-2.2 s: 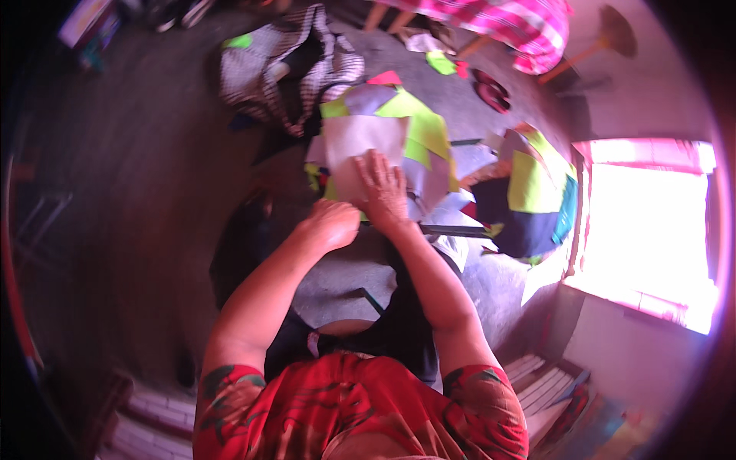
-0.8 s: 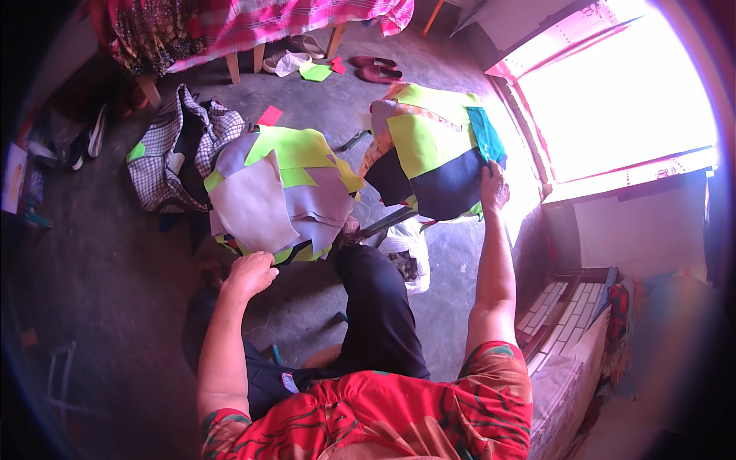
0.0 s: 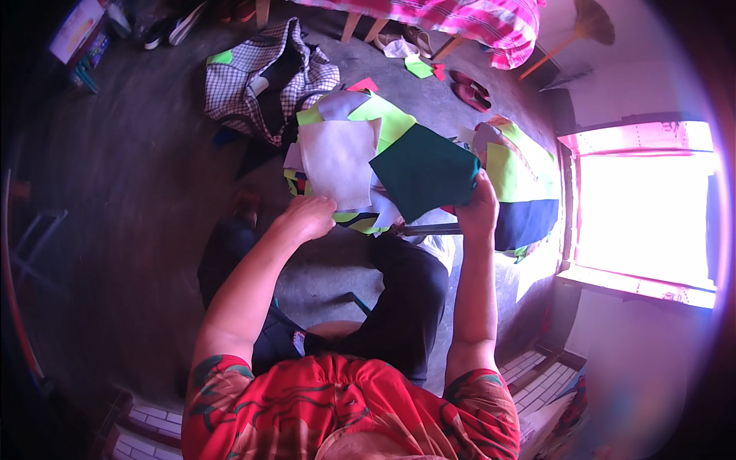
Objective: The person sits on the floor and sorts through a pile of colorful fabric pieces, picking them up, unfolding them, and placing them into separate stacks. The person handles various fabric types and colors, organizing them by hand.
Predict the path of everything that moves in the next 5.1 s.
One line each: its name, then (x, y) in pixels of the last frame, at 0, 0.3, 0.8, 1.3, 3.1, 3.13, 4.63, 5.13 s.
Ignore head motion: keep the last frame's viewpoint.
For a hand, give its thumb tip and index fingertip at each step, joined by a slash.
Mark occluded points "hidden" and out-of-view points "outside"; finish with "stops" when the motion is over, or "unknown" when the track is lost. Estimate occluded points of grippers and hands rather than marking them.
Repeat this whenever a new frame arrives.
teal fabric piece: (423, 170) (476, 139) (391, 167) (402, 166) (391, 181) stops
long dark fabric piece: (526, 224) (526, 224) (526, 224) (526, 224) (526, 226) (527, 227) (383, 114) (372, 112)
right hand: (474, 177)/(466, 171) (490, 143)/(486, 132) (381, 189)/(385, 185) (379, 195)/(381, 181) (521, 234)/(524, 225) (528, 236)/(527, 227) (435, 114)/(439, 115) (392, 162)/(405, 135)

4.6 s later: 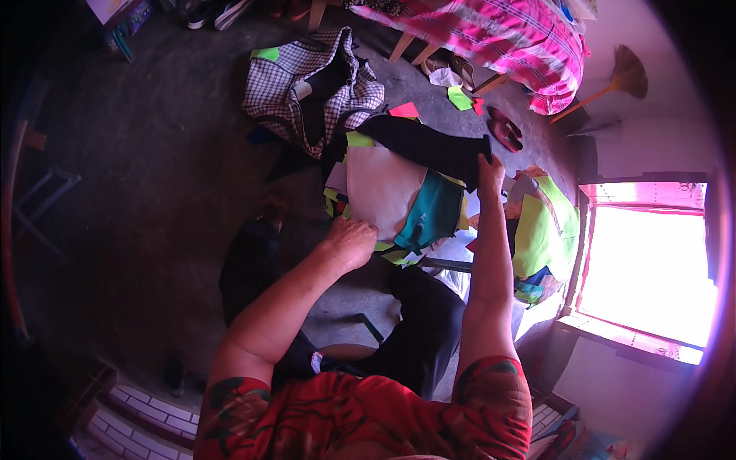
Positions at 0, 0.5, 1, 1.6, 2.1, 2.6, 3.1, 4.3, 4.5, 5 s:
large curved lime fabric piece: (536, 236) (536, 236) (536, 236) (536, 229) (538, 234) (387, 155) (356, 184) (365, 178) (364, 179) (366, 188)
left hand: (367, 250)/(365, 239) (362, 241)/(364, 238) (358, 243)/(357, 231) (359, 246)/(358, 233) (355, 241)/(355, 228) (356, 243)/(352, 234) (355, 251)/(350, 244) (361, 248)/(359, 240) (360, 250)/(357, 242) (355, 257)/(354, 253)
right hand: (478, 155)/(480, 156) (432, 197)/(449, 173) (479, 223)/(501, 197) (509, 244)/(536, 231) (550, 236)/(541, 228) (421, 192)/(419, 159) (392, 186)/(386, 183) (373, 234)/(363, 212) (373, 237)/(366, 213) (384, 224)/(385, 213)

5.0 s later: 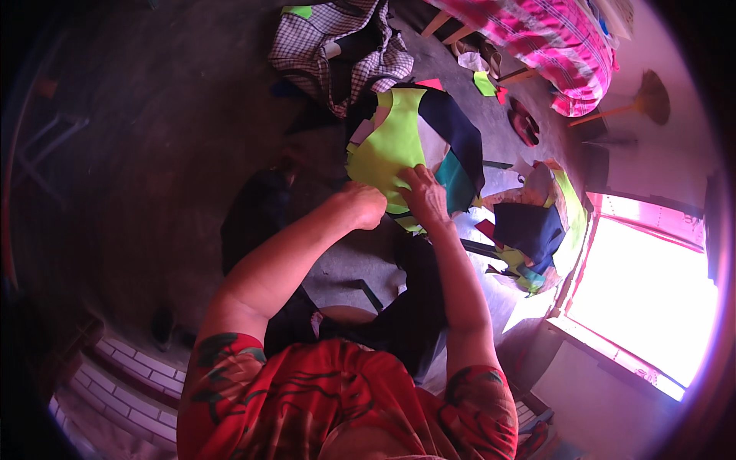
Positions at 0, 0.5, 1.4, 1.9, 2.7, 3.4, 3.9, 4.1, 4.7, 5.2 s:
rounded lime fabric piece: (572, 238) (572, 238) (572, 238) (572, 238) (572, 238) (568, 243) (570, 247) (577, 257) (597, 243) (535, 94)
left hand: (369, 217)/(368, 213) (373, 217)/(369, 206) (375, 213)/(372, 201) (370, 213)/(370, 199) (373, 207)/(375, 193) stops
right hand: (402, 188)/(404, 177) (430, 183)/(439, 175) (417, 172)/(426, 172) (413, 193)/(423, 168) (495, 208)/(507, 196) (548, 256)/(553, 256) (563, 262)/(562, 261) (573, 272)/(572, 270) (628, 251)/(629, 245) (548, 137)/(559, 130)

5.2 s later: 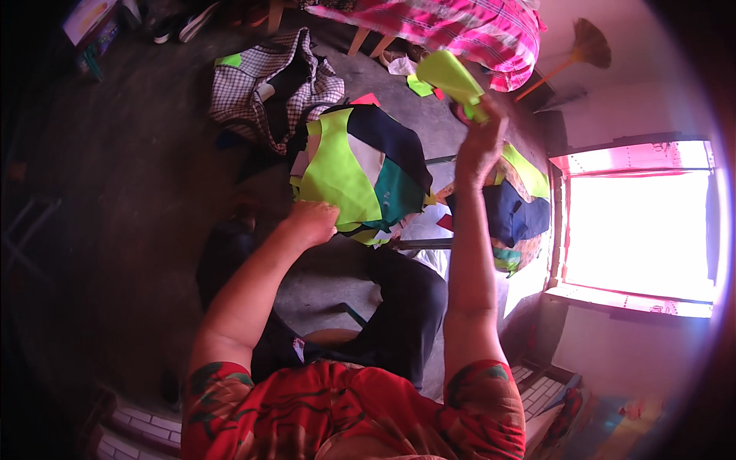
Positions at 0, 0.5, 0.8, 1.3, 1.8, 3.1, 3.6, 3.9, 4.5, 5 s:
rounded lime fabric piece: (452, 80) (391, 136) (380, 131) (383, 138) (378, 135) stops
angular lime fabric piece: (527, 172) (527, 172) (527, 172) (527, 172) (527, 169) (477, 146) (487, 135) (416, 156) (395, 181) (407, 178)
left hand: (333, 229)/(330, 219) (333, 232)/(329, 220) (332, 233)/(327, 221) (329, 235)/(325, 221) (333, 233)/(329, 220) (335, 231)/(330, 220) (333, 229)/(328, 220) (332, 231)/(329, 220) (337, 231)/(333, 220) (350, 207)/(369, 189)
right hand: (475, 118)/(484, 107) (386, 165)/(390, 156) (373, 158)/(376, 152) (376, 167)/(382, 163) (503, 171)/(507, 167) (530, 163)/(518, 156) (519, 137)/(511, 130) (428, 185)/(426, 175) (359, 231)/(361, 223) (331, 255)/(331, 254)

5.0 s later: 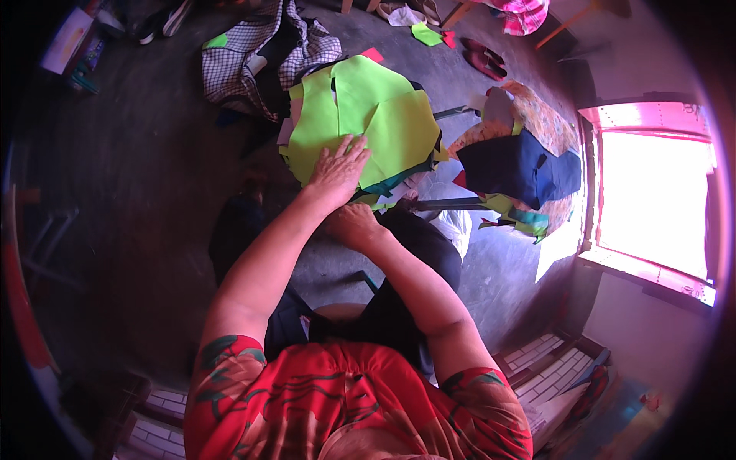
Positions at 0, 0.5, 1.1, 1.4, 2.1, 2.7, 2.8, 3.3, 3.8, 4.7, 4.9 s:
short navy fabric piece: (550, 171) (550, 171) (550, 171) (550, 171) (551, 172) (531, 207) (500, 214) (408, 168) (396, 167) (382, 171) (383, 172)
left hand: (345, 171)/(366, 149) (340, 174)/(363, 153) (342, 168)/(364, 149) (337, 161)/(360, 141) (338, 162)/(354, 140) (349, 167)/(359, 139) (359, 173)/(366, 144) (372, 141)/(393, 147) (366, 174)/(362, 163) (349, 197)/(356, 172) (348, 197)/(353, 172)
right hand: (333, 224)/(334, 222) (337, 226)/(341, 223) (335, 226)/(344, 220) (395, 193)/(392, 186) (543, 193)/(546, 193) (562, 222)/(563, 208) (546, 218)/(546, 204) (471, 166)/(462, 158) (450, 157)/(444, 151) (402, 170)/(412, 156) (399, 173)/(408, 156)

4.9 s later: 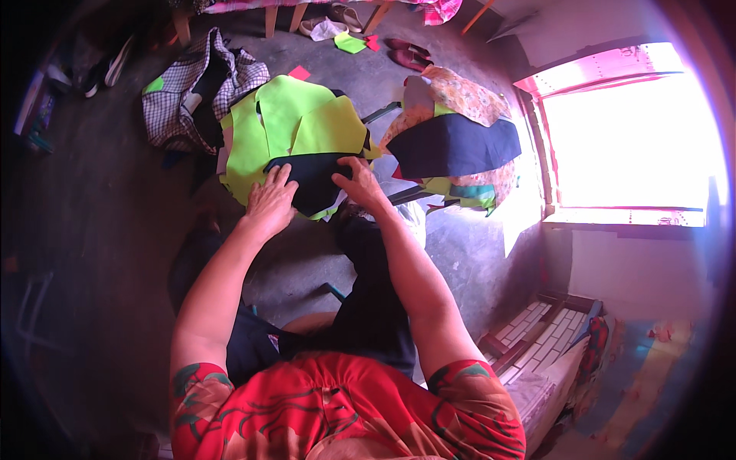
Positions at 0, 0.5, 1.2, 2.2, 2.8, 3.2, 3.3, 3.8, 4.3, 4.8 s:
peach floral fabric piece: (466, 95) (466, 95) (466, 95) (470, 96) (481, 93) (435, 89) (380, 100) (301, 147) (283, 149) (280, 153)
left hand: (291, 212)/(291, 187) (293, 189)/(292, 174) (293, 188)/(292, 175) (293, 190)/(292, 176) (293, 188)/(291, 176) (306, 183)/(303, 173) (311, 180)/(310, 173) (271, 145)/(281, 143) (240, 138)/(250, 130) (234, 134)/(247, 121)
right hand: (335, 179)/(342, 162) (338, 170)/(343, 158) (371, 153)/(372, 141) (453, 100)/(455, 100) (510, 108)/(505, 106) (474, 95)/(462, 89) (422, 107)/(410, 103) (277, 189)/(279, 181) (287, 178)/(275, 189) (315, 156)/(291, 150)

